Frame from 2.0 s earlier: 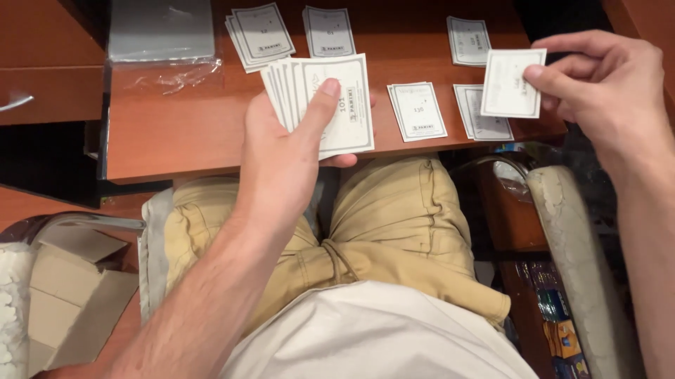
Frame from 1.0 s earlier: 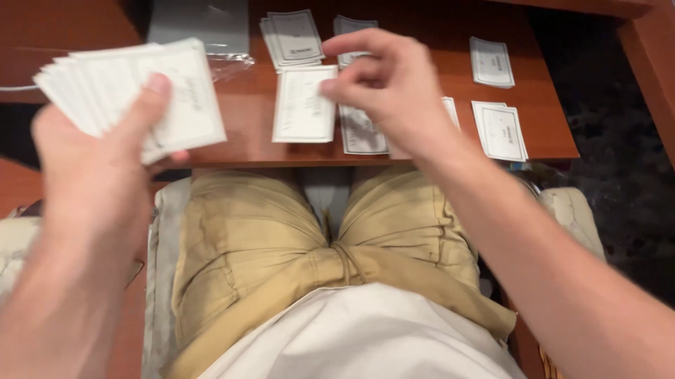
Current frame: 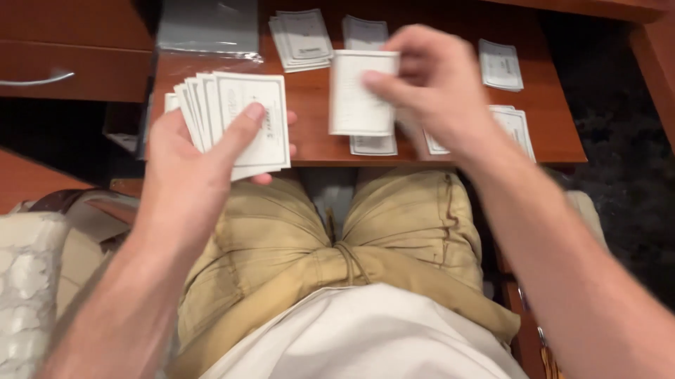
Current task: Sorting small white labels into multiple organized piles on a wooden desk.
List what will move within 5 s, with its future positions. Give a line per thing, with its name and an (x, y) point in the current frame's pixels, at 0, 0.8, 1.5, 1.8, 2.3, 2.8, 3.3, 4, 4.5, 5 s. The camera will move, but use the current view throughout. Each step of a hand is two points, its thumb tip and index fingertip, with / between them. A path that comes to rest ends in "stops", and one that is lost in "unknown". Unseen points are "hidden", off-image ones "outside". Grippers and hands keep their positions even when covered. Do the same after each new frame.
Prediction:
stack of white labels: (234, 122) (283, 130) (260, 120) (247, 117) (253, 117) (259, 122) (295, 142) (277, 126) (282, 129) (252, 116)
white label numbered 135: (363, 93) hidden hidden hidden (442, 129) hidden hidden hidden hidden hidden
white label: hidden (341, 129) (366, 122) (370, 134) (370, 134) hidden hidden hidden hidden hidden
white label numbered 122: hidden hidden (294, 118) (304, 121) (378, 91) (366, 116) (365, 116) (365, 118) hidden hidden
white label numbered 134: hidden hidden hidden hidden (281, 116) (294, 124) (352, 124) (445, 124) stops
white label numbered 125: hidden hidden hidden hidden hidden hidden (304, 138) (304, 126) (371, 105) (371, 124)
white label numbered 108: hidden hidden hidden hidden hidden hidden hidden hidden (300, 124) (335, 86)
left hand: (254, 108)/(247, 108) (304, 116)/(264, 116) (272, 102)/(277, 100) (281, 103)/(271, 98) (261, 100)/(264, 96) (287, 105)/(246, 109) (306, 117)/(315, 122) (301, 112)/(230, 124) (286, 110)/(214, 123) (256, 98)/(271, 101)
right hand: (361, 81)/(375, 65) (359, 101)/(369, 112) (365, 115)/(371, 92) (333, 85)/(340, 94) (389, 79)/(388, 65) (370, 115)/(376, 87) (362, 112)/(372, 113) (424, 87)/(427, 74) (379, 94)/(387, 66) (349, 69)/(360, 80)

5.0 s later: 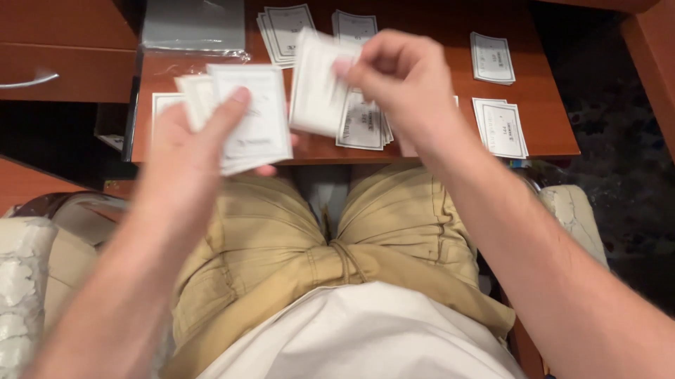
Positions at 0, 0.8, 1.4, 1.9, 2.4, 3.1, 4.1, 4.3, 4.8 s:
stack of white labels: (238, 116) (134, 99) (205, 124) (227, 119) (217, 121) (230, 126) (189, 113) (179, 109) (181, 109)
white label numbered 108: (322, 84) (202, 150) hidden hidden hidden hidden hidden hidden hidden
white label numbered 128: (251, 112) (182, 89) (357, 95) (357, 126) (357, 126) hidden hidden hidden hidden
white label numbered 121: hidden hidden (222, 126) (256, 120) (337, 88) hidden hidden hidden hidden
white label numbered 116: hidden hidden hidden hidden (226, 125) (258, 128) (278, 138) (278, 138) hidden
white label numbered 114: hidden hidden hidden hidden hidden hidden (232, 121) (275, 89) (284, 128)
left hand: (241, 97)/(258, 101) (155, 65)/(169, 62) (248, 111)/(236, 95) (268, 115)/(253, 105) (248, 107)/(248, 101) (248, 103)/(256, 106) (238, 98)/(211, 90) (187, 89)/(197, 86) (200, 90)/(183, 89)
right hand: (336, 67)/(348, 77) (201, 28)/(218, 62) (362, 72)/(364, 55) (323, 74)/(330, 67) (343, 71)/(351, 57) (289, 82)/(299, 100) (245, 80)/(267, 98) (277, 76)/(296, 76) (274, 93)/(279, 86)

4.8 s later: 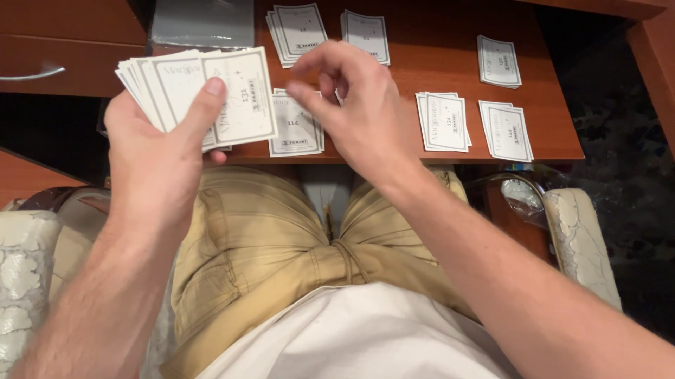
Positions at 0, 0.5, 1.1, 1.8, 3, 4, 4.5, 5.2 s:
stack of white labels: (198, 99) (232, 111) (257, 110) (219, 102) (186, 96) (247, 112) (246, 110) (212, 93)
white label numbered 131: (238, 97) (423, 63) (439, 120) (439, 120) (439, 120) hidden hidden hidden
white label numbered 113: hidden (265, 113) (305, 108) (296, 117) hidden (306, 115) stops
white label: hidden hidden hidden hidden hidden (365, 76) (440, 118) (440, 118)
white label numbered 117: hidden hidden hidden hidden hidden (253, 112) (269, 113) (320, 80)
left hand: (219, 80)/(200, 79) (264, 95)/(230, 111) (276, 97)/(258, 119) (255, 92)/(237, 80) (228, 83)/(215, 70) (260, 95)/(276, 93) (291, 104)/(243, 115) (236, 95)/(212, 65)
right hand: (290, 86)/(296, 79) (432, 49)/(444, 28) (409, 63)/(408, 67) (296, 102)/(301, 83) (254, 66)/(278, 86) (383, 68)/(395, 65) (422, 71)/(420, 60) (334, 61)/(337, 39)

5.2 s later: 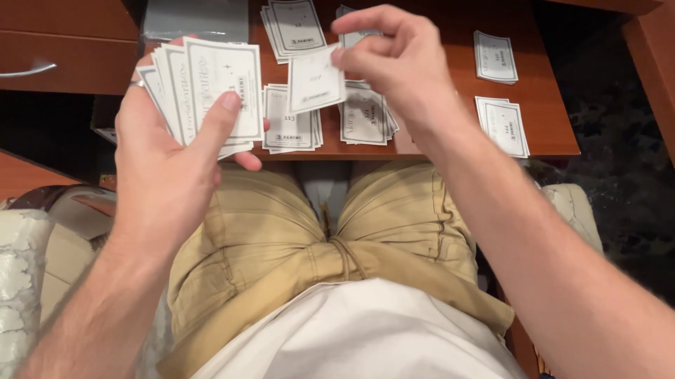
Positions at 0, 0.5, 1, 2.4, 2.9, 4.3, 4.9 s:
stack of white labels: (207, 93) (211, 92) (246, 102) (303, 125) (277, 118) (206, 87) (334, 137)
white label numbered 117: (316, 78) (290, 115) stops
white label: (226, 89) (246, 86) (435, 88) (451, 110) stops
white label numbered 123: hidden hidden hidden (336, 126) (358, 94) (359, 108) (359, 108)
white label numbered 101: hidden hidden hidden hidden (293, 119) hidden (201, 117)
white label numbered 149: hidden hidden hidden hidden hidden (210, 88) (330, 137)
left hand: (232, 94)/(206, 64) (232, 97)/(186, 44) (276, 115)/(231, 53) (330, 138)/(286, 72) (305, 132)/(254, 68) (257, 105)/(193, 33) (338, 151)/(342, 123)
right hand: (331, 59)/(333, 36) (308, 70)/(309, 70) (432, 66)/(437, 48) (454, 72)/(452, 70) (361, 85)/(369, 60) (334, 23)/(337, 20) (504, 116)/(531, 85)

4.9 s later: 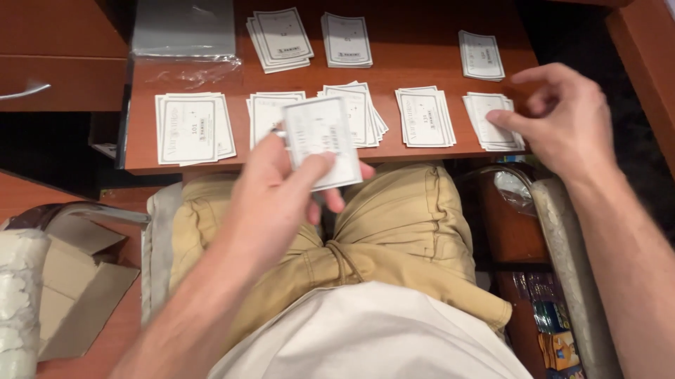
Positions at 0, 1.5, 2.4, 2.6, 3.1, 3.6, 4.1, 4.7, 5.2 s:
small pile of white labels: (493, 121) (493, 121) (412, 154) (391, 157) (390, 195) (334, 117) (349, 118) (430, 104) (422, 105)
white label numbered 149: (322, 143) (501, 124) hidden hidden hidden (375, 126) (505, 119) (520, 113) (541, 104)
white label numbered 147: hidden hidden hidden hidden hidden hidden (362, 120) (463, 124) (458, 122)
left hand: (326, 157)/(330, 129) (409, 211)/(415, 208) (383, 121)/(413, 150) (393, 130)/(392, 164) (403, 180)/(416, 187) (361, 124)/(370, 132) (362, 130)/(369, 125) (445, 117)/(428, 121) (420, 112)/(399, 118)
right hand: (491, 115)/(515, 84) (492, 167)/(499, 83) (415, 162)/(387, 110) (373, 180)/(371, 97) (356, 224)/(343, 139) (380, 113)/(388, 115) (500, 118)/(519, 90) (466, 105)/(472, 108) (460, 113)/(446, 98)

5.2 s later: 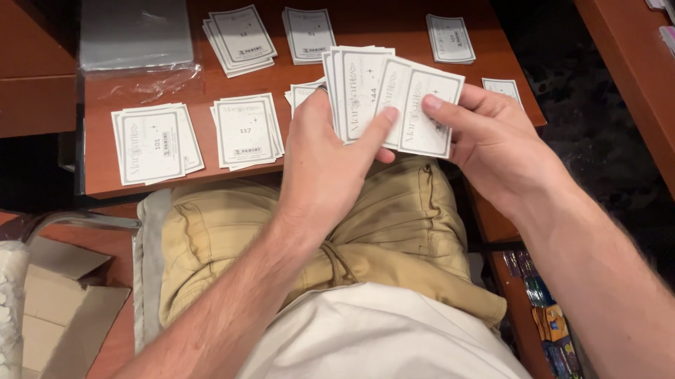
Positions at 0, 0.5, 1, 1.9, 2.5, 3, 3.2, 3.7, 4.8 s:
small pile of white labels: (385, 100) (393, 100) (391, 98) (424, 88) (416, 93) (422, 96) (422, 94) (380, 105) (409, 177)
white label numbered 147: (427, 112) (453, 108) (445, 118) (478, 92) (472, 93) (462, 104) (467, 97) (464, 90) hidden
left hand: (385, 106)/(367, 114) (375, 104)/(356, 110) (377, 103)/(362, 104) (393, 108)/(351, 113) (388, 109)/(344, 119) (360, 90)/(352, 70) (383, 85)/(384, 88) (375, 93)/(382, 87) (418, 165)/(448, 168)
right hand: (427, 103)/(413, 89) (440, 102)/(426, 88) (433, 111)/(421, 92) (468, 82)/(462, 65) (457, 86)/(449, 65) (442, 99)/(457, 91) (448, 91)/(456, 79) (472, 80)/(446, 78) (399, 213)/(413, 87)

